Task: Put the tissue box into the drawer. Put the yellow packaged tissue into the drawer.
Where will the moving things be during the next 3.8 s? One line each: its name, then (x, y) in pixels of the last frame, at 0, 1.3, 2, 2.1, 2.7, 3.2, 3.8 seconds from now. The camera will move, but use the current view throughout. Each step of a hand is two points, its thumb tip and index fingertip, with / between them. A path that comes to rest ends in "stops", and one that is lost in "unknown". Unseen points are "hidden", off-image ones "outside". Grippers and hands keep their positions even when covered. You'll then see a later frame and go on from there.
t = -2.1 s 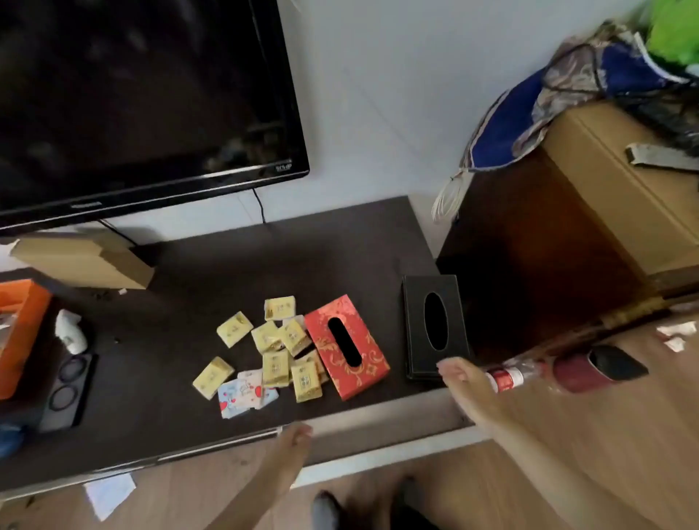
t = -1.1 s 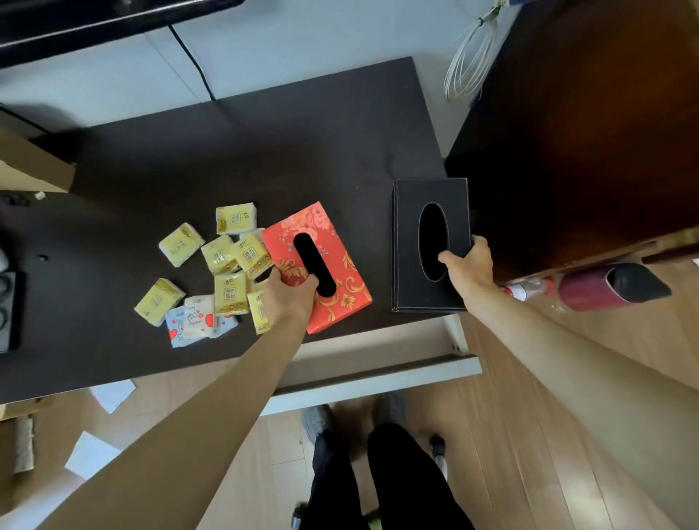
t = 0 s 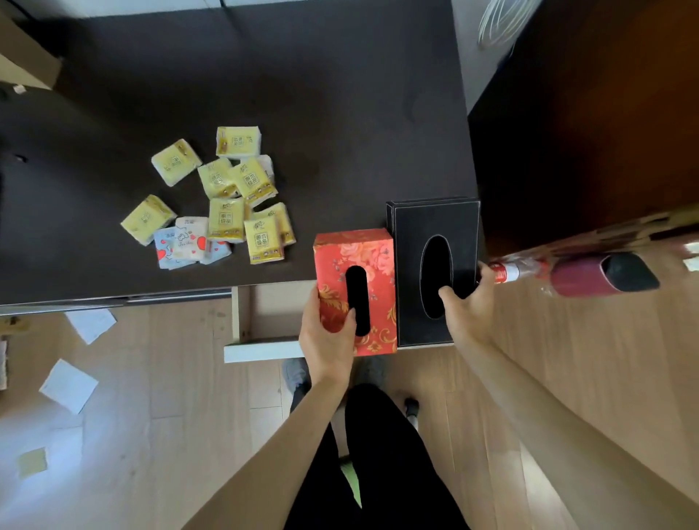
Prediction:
red floral tissue box: (356, 292) (346, 367) (348, 369) (348, 369) (363, 372) stops
black leather tissue box: (436, 273) (406, 348) (425, 352) (425, 351) (424, 356) (418, 334) (418, 334)
left hand: (351, 308)/(323, 285) (342, 373)/(317, 353) (343, 340)/(329, 314) (343, 341)/(329, 316) (357, 344)/(344, 317) (289, 339)/(293, 319) (238, 238)/(242, 199)
right hand: (443, 291)/(467, 263) (419, 359)/(439, 332) (433, 326)/(426, 285) (431, 325)/(424, 284) (429, 329)/(425, 287) (366, 314)/(355, 301) (273, 261)/(261, 214)

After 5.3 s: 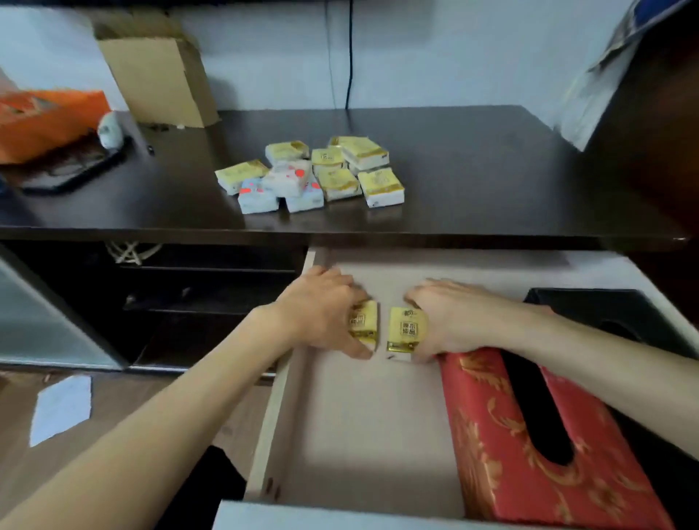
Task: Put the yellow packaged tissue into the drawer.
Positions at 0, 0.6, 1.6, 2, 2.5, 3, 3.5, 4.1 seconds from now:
yellow tissue pack: (381, 186) (381, 186) (381, 187) (425, 200) (427, 211) (423, 234) (408, 377) (414, 385)
yellow tissue pack: (339, 184) (339, 184) (327, 175) (372, 208) (362, 229) (357, 248) (365, 379) (370, 387)
left hand: (375, 356)/(370, 302) (370, 347)/(364, 313) (364, 209)/(360, 193) (381, 198)/(377, 190) (366, 246)/(379, 207) (371, 273)/(377, 226) (373, 413)/(364, 366) (370, 415)/(376, 365)
right hand: (413, 363)/(417, 321) (404, 355)/(394, 308) (400, 194)/(375, 172) (429, 210)/(422, 195) (422, 229)/(417, 195) (418, 260)/(413, 218) (398, 404)/(416, 364) (403, 411)/(402, 360)

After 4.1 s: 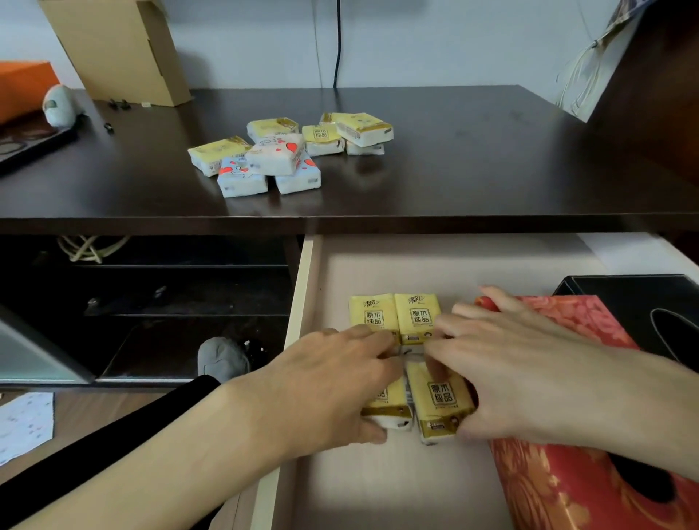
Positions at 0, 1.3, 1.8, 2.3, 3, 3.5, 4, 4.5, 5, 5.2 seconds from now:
yellow tissue pack: (418, 318) (418, 318) (418, 318) (418, 318) (418, 318) (418, 318) (418, 318) (420, 324) (426, 340) (430, 343)
yellow tissue pack: (374, 315) (374, 315) (374, 315) (374, 315) (374, 315) (374, 315) (374, 315) (382, 324) (385, 344) (388, 342)
yellow tissue pack: (388, 402) (377, 389) (377, 389) (377, 389) (377, 389) (377, 389) (377, 389) (377, 389) (377, 389) (380, 413)
yellow tissue pack: (364, 129) (444, 155) (454, 173) (454, 181) (476, 317) (473, 412) (469, 521) (476, 516) stops
yellow tissue pack: (322, 139) (323, 127) (357, 158) (402, 200) (369, 319) (390, 498) (385, 507) outside stops
left hand: (392, 438)/(394, 376) (365, 160)/(349, 160) (411, 178)/(401, 155) (412, 211)/(402, 191) (386, 352)/(374, 303) outside/(385, 467) (398, 527)/(389, 458) (399, 369)/(369, 342) (389, 406)/(395, 369) (364, 478)/(393, 364)
right hand: (435, 433)/(424, 368) (433, 170)/(445, 145) (438, 192)/(453, 171) (435, 199)/(462, 180) (468, 355)/(477, 304) unknown

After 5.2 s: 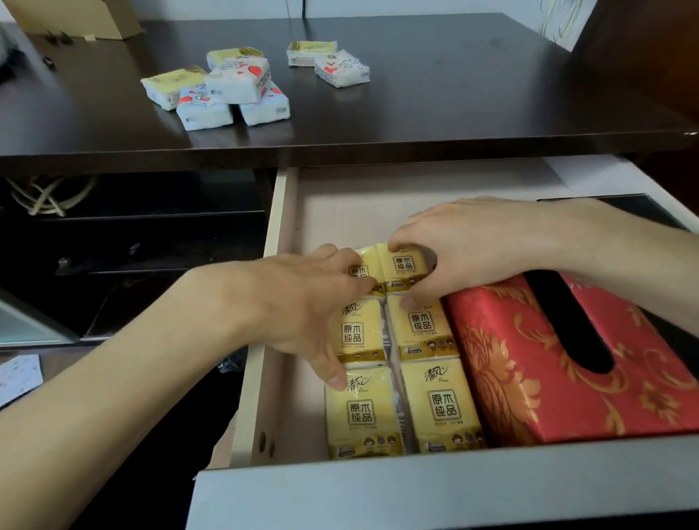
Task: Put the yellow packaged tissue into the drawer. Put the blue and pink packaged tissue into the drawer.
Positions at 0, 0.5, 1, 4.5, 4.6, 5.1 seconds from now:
yellow tissue pack: (357, 331) (369, 329) (360, 312) stops
blue cartoon tissue pack: (204, 109) (204, 109) (204, 109) (388, 408) (383, 407) (377, 371)
blue cartoon tissue pack: (265, 106) (265, 106) (265, 106) (462, 405) (448, 363) (448, 363)
left hand: (344, 387)/(371, 292) (374, 383)/(383, 284) (275, 112)/(283, 117) (403, 411)/(386, 368) (409, 383)/(389, 345) (309, 101)/(303, 65)
right hand: (394, 314)/(402, 273) (416, 341)/(420, 276) (358, 120)/(353, 136) (435, 345)/(418, 332) (417, 292)/(404, 285) (376, 86)/(350, 53)

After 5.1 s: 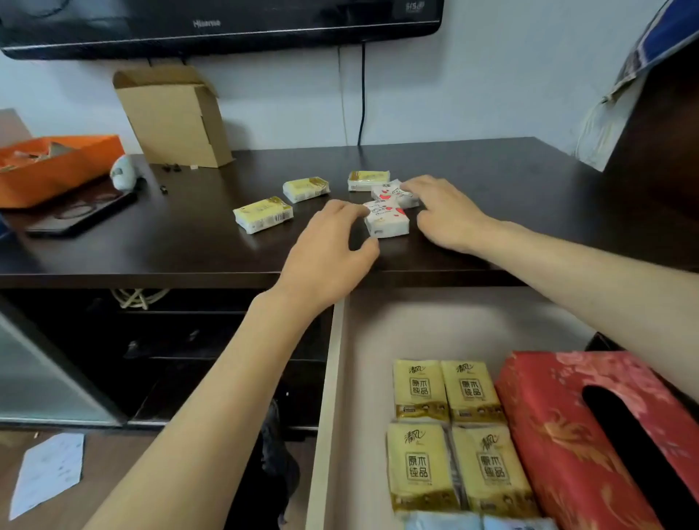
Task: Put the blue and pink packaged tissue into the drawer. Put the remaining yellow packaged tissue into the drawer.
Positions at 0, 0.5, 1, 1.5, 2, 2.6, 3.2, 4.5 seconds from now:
yellow tissue pack: (263, 214) (263, 214) (263, 214) (263, 214) (263, 214) (263, 214) (263, 214) (295, 225)
pink cartoon tissue pack: (386, 219) (399, 235) (399, 249) (402, 275) (434, 449) (429, 459) (423, 457) (425, 448)
pink cartoon tissue pack: (395, 195) (431, 213) (444, 228) (472, 266) (498, 381) (490, 449) (483, 457) (490, 449)
left hand: (373, 238)/(368, 207) (402, 252)/(388, 238) (413, 267)/(391, 233) (407, 302)/(403, 266) (442, 501)/(441, 432) (447, 477)/(432, 442) (428, 484)/(419, 456) (310, 228)/(294, 215)
right hand: (427, 215)/(404, 187) (425, 227)/(435, 228) (439, 246)/(436, 213) (488, 303)/(470, 253) (515, 439)/(494, 369) (497, 494)/(472, 421) (467, 484)/(512, 445) (375, 200)/(379, 194)

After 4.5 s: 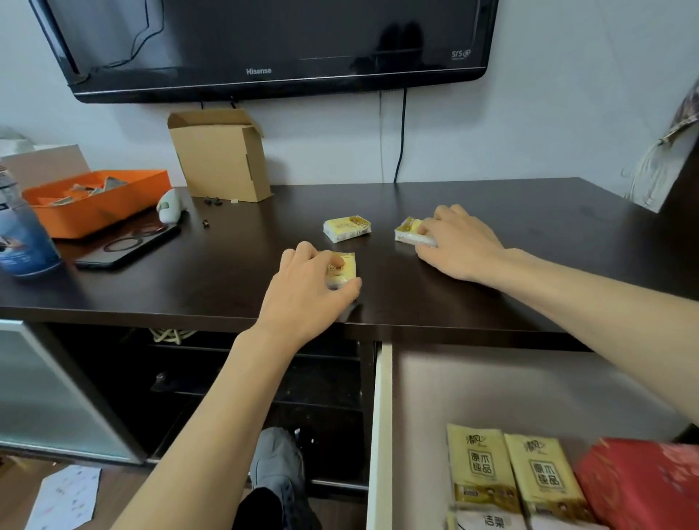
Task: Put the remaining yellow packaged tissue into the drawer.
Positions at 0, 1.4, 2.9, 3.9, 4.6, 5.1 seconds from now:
yellow tissue pack: (341, 270) (422, 300) (486, 458) stops
yellow tissue pack: (413, 231) (491, 290) (557, 436) (552, 469) stops
yellow tissue pack: (346, 227) (346, 227) (346, 227) (346, 227) (334, 230) (403, 274)
left hand: (357, 275)/(339, 259) (419, 287)/(409, 300) (502, 487)/(490, 419) (493, 445)/(480, 398) (355, 362)/(356, 351) (412, 403)/(412, 384)
right hand: (421, 244)/(424, 237) (488, 314)/(494, 253) (576, 478)/(540, 405) (529, 410)/(505, 391) (327, 243)/(335, 231) (391, 293)/(432, 277)

